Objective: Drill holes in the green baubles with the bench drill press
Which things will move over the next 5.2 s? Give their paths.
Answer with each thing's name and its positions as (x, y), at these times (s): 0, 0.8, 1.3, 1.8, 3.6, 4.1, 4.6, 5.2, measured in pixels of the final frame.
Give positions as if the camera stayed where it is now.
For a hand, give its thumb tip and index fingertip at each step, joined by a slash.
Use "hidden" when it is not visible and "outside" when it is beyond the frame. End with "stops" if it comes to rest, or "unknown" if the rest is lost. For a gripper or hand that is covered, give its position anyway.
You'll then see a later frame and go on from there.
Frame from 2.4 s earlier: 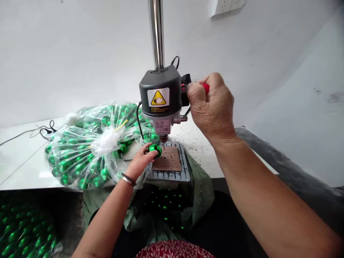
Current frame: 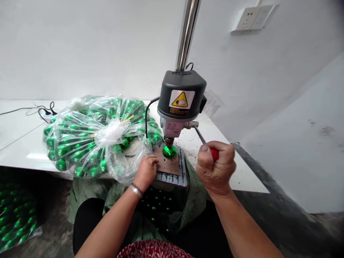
drill press feed lever with red knob: (213, 153) (220, 92) stops
clear plastic bag of green baubles: (101, 138) (97, 140) (105, 138) (105, 138) (104, 141) (108, 132) (100, 135) (105, 134)
left hand: (154, 164)/(160, 165) (136, 180)/(142, 177) (126, 151)/(131, 149) (132, 150)/(130, 140) unknown
right hand: (202, 147)/(205, 146) (230, 72)/(200, 89) unknown

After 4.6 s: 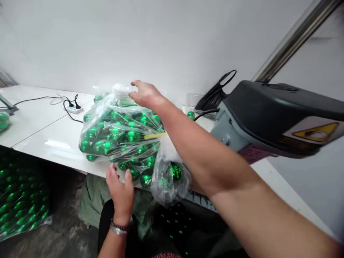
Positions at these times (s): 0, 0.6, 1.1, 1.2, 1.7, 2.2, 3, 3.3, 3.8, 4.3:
clear plastic bag of green baubles: (132, 140) (140, 141) (148, 145) stops
shiny green bauble: (215, 169) (215, 169) (215, 171) (213, 170) (227, 215) hidden hidden hidden hidden hidden
shiny green bauble: hidden (176, 167) (180, 173) (178, 175) (177, 172) (188, 214) (202, 200) (191, 169) (193, 168) (196, 168)
left hand: (132, 172)/(119, 162) (143, 147)/(138, 131) (188, 197)/(192, 182) (187, 199)/(191, 185) (185, 187)/(183, 167) (210, 238)/(191, 202) (227, 218)/(214, 194) (210, 176)/(200, 170) (212, 175)/(203, 170) (213, 179)/(205, 171)
right hand: (131, 92)/(132, 86) (172, 198)/(170, 182) (208, 175)/(218, 163) (205, 172)/(211, 161) (218, 225)/(215, 198) (214, 242)/(193, 234) (228, 235)/(223, 204) (255, 243)/(237, 230) (257, 251)/(239, 241) (216, 178)/(206, 164)

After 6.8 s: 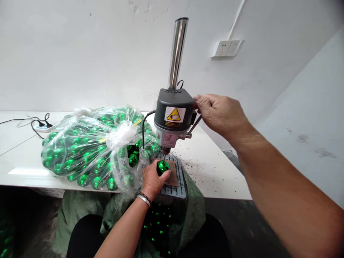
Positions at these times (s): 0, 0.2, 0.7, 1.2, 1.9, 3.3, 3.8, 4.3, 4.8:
drill press feed lever with red knob: hidden (198, 117) (197, 119) (197, 118) (197, 120) (200, 128) (214, 137) (212, 147) (208, 155)
left hand: (168, 170)/(162, 162) (169, 171)/(162, 159) (169, 170)/(164, 159) (168, 172)/(163, 159) (165, 163)/(162, 158) (167, 171)/(161, 160) stops

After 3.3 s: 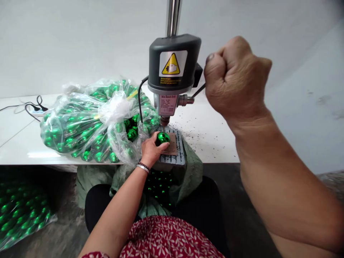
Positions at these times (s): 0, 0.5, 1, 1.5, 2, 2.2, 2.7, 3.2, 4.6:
drill press feed lever with red knob: (204, 86) (220, 95) (217, 106) (211, 117) (222, 67) (225, 64) (222, 67) (220, 66) (220, 91)
shiny green bauble: (163, 139) (163, 139) (163, 139) (163, 139) (161, 142) (159, 161) hidden hidden hidden
shiny green bauble: hidden hidden hidden hidden hidden hidden (130, 126) (152, 137) (163, 139)
left hand: (167, 143)/(161, 133) (168, 143)/(161, 134) (168, 144)/(161, 134) (168, 144)/(161, 134) (167, 146)/(161, 138) (162, 165)/(160, 151) (133, 137)/(134, 131) (152, 136)/(150, 129) (167, 144)/(162, 134)
right hand: (212, 56)/(209, 67) (208, 85)/(213, 93) (206, 98)/(205, 104) (202, 111)/(202, 115) (213, 59)/(211, 72) (213, 58)/(212, 69) (210, 59)/(210, 69) (207, 60)/(210, 68) (210, 83)/(209, 88)

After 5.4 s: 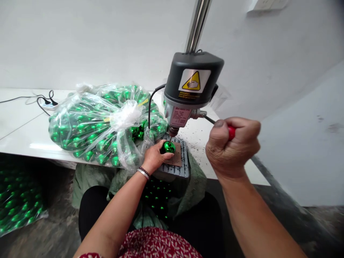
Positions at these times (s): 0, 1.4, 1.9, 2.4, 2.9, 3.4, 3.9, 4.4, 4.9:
drill press feed lever with red knob: (230, 132) (246, 79) (245, 79) (245, 79) (246, 79) (241, 110) (230, 130) (220, 142) (244, 88)
shiny green bauble: hidden (140, 135) (145, 141) (163, 144) (168, 147) (168, 147) (169, 147) (168, 148) (165, 148)
left hand: (172, 155)/(169, 143) (140, 140)/(141, 132) (148, 140)/(146, 133) (167, 149)/(164, 141) (171, 154)/(168, 140) (173, 154)/(168, 140) (173, 154)/(167, 140) (173, 154)/(170, 143) (171, 154)/(167, 147)
right hand: (217, 125)/(220, 125) (233, 72)/(231, 82) (232, 72)/(239, 81) (231, 70)/(241, 80) (232, 72)/(242, 80) (229, 100)/(229, 106) (220, 122)/(218, 124) (210, 136)/(211, 136) (231, 82)/(228, 92)

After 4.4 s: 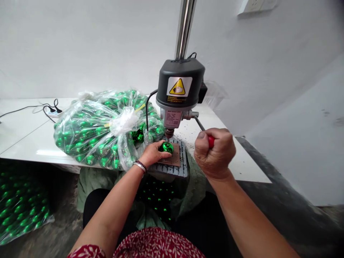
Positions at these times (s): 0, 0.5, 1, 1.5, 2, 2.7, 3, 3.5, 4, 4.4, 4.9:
drill press feed lever with red knob: (210, 141) (227, 91) (227, 90) (226, 93) (225, 96) (225, 95) (226, 95) (226, 95) (226, 96) (226, 96) (224, 110)
shiny green bauble: hidden hidden hidden hidden (132, 135) (153, 146) (159, 148) (161, 150) (161, 144) (165, 147) (167, 149)
left hand: (172, 155)/(169, 144) (169, 155)/(166, 148) (134, 138)/(138, 131) (140, 130)/(137, 120) (135, 139)/(135, 128) (153, 145)/(154, 138) (163, 148)/(159, 141) (164, 154)/(161, 146) (165, 146)/(158, 141) (169, 151)/(163, 142) (171, 155)/(166, 145)
right hand: (201, 136)/(202, 136) (214, 86)/(214, 94) (214, 84)/(213, 90) (212, 86)/(214, 90) (213, 88)/(215, 94) (212, 87)/(215, 93) (213, 86)/(216, 93) (213, 87)/(217, 94) (212, 87)/(216, 94) (213, 87)/(219, 95) (213, 102)/(213, 106)

